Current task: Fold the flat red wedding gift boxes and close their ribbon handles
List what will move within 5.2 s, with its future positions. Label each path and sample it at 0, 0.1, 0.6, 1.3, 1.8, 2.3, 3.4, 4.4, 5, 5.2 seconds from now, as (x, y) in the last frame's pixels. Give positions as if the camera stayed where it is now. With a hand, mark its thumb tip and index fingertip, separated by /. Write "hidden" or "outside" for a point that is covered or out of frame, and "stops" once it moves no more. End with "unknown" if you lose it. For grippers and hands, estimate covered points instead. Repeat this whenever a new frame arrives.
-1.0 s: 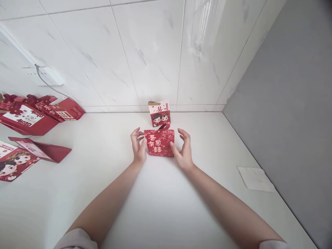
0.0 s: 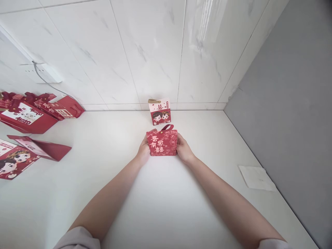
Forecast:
left hand: (158, 141)/(156, 131) (156, 139)/(153, 131) (149, 114)/(156, 115) (168, 127)/(154, 136) (168, 127)/(157, 137) (170, 137)/(167, 138) (166, 131)/(168, 126) (162, 133)/(167, 131) (163, 133)/(166, 135) (163, 133)/(166, 135)
right hand: (170, 145)/(168, 132) (171, 142)/(170, 132) (184, 117)/(175, 116) (181, 129)/(174, 132) (185, 134)/(174, 131) (192, 146)/(177, 127) (186, 137)/(182, 120) (181, 129)/(173, 130) (176, 130)/(167, 134) (176, 130)/(168, 135)

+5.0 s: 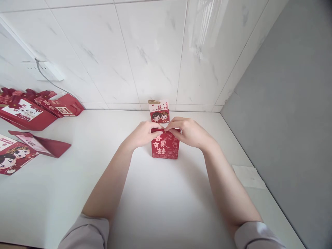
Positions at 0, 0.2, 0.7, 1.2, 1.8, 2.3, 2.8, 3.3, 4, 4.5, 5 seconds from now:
right hand: (174, 129)/(166, 134) (174, 130)/(166, 134) (174, 130)/(166, 135) (176, 130)/(168, 135) (176, 133)/(168, 137) (177, 136)/(180, 142) (170, 130)/(170, 136) (170, 133)/(172, 137) (169, 134)/(169, 136) (171, 133)/(171, 135) (173, 133)/(169, 138)

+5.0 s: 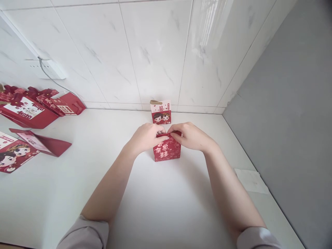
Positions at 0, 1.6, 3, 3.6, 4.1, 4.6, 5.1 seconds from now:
red floral gift box with Chinese characters: (167, 147) (166, 157) (169, 156) (169, 153) (170, 153) (169, 154) (169, 156)
left hand: (167, 137)/(165, 140) (156, 149)/(149, 150) (169, 146)/(161, 149) (168, 142)/(165, 143) (167, 142)/(164, 144) (172, 143)/(168, 143) (172, 141)/(166, 144)
right hand: (175, 135)/(171, 140) (162, 142)/(158, 145) (177, 130)/(171, 134) (172, 136)/(174, 136) (175, 139)/(174, 137) (171, 134)/(173, 138) (171, 132)/(171, 136)

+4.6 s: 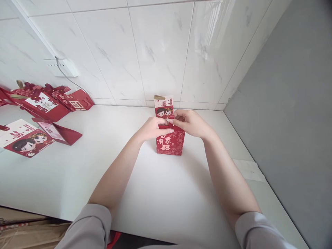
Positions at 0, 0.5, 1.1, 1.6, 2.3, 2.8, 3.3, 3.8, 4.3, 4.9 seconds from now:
red floral gift box with Chinese characters: (170, 140) (170, 141) (163, 136) (162, 135) (163, 136) (165, 137) stops
left hand: (173, 130)/(170, 132) (173, 128)/(167, 131) (164, 127)/(163, 123) (165, 120)/(165, 120) (165, 125)/(166, 125) (167, 126)/(165, 128) (168, 128)/(168, 126) (168, 128)/(164, 130) (165, 128)/(166, 127) (167, 129)/(160, 132)
right hand: (172, 121)/(174, 125) (172, 119)/(172, 123) (192, 100)/(190, 90) (176, 125)/(170, 126) (177, 124)/(172, 127) (174, 125)/(173, 130) (169, 125)/(171, 127) (169, 123)/(172, 127) (172, 118)/(171, 123) (170, 117)/(166, 112)

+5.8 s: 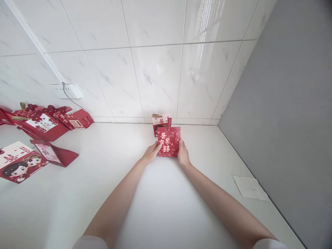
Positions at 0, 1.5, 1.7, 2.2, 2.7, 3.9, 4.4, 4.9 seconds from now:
red floral gift box with Chinese characters: (169, 142) (164, 148) (163, 150) (164, 150) (163, 149) (160, 154) stops
left hand: (161, 145)/(163, 142) (151, 150)/(154, 154) (155, 158)/(158, 155) (155, 158)/(158, 160) (151, 154)/(154, 158) (148, 153)/(143, 142) (161, 168)/(160, 150) (160, 166)/(160, 151)
right hand: (181, 139)/(176, 134) (167, 158)/(175, 145) (167, 158)/(173, 146) (169, 158)/(172, 149) (173, 154)/(174, 157) (167, 162)/(170, 150) stops

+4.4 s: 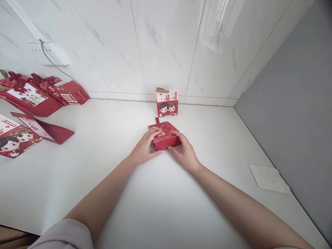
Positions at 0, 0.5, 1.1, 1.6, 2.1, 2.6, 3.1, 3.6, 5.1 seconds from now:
red floral gift box with Chinese characters: (165, 136) (166, 136) (166, 134) (166, 135) (168, 137) (168, 137) (168, 137) (167, 137) (154, 138)
left hand: (164, 151)/(163, 131) (163, 148)/(162, 132) (160, 145)/(159, 128) (161, 147)/(160, 131) (162, 149)/(161, 133) (162, 151)/(161, 133) (161, 152)/(162, 134) (159, 142)/(157, 128) (123, 130)/(134, 121)
right hand: (171, 147)/(172, 132) (172, 145)/(172, 132) (173, 141)/(177, 129) (170, 147)/(175, 132) (169, 148)/(174, 134) (170, 148)/(175, 134) (171, 148)/(175, 134) (170, 147)/(175, 132) (184, 136)/(186, 126)

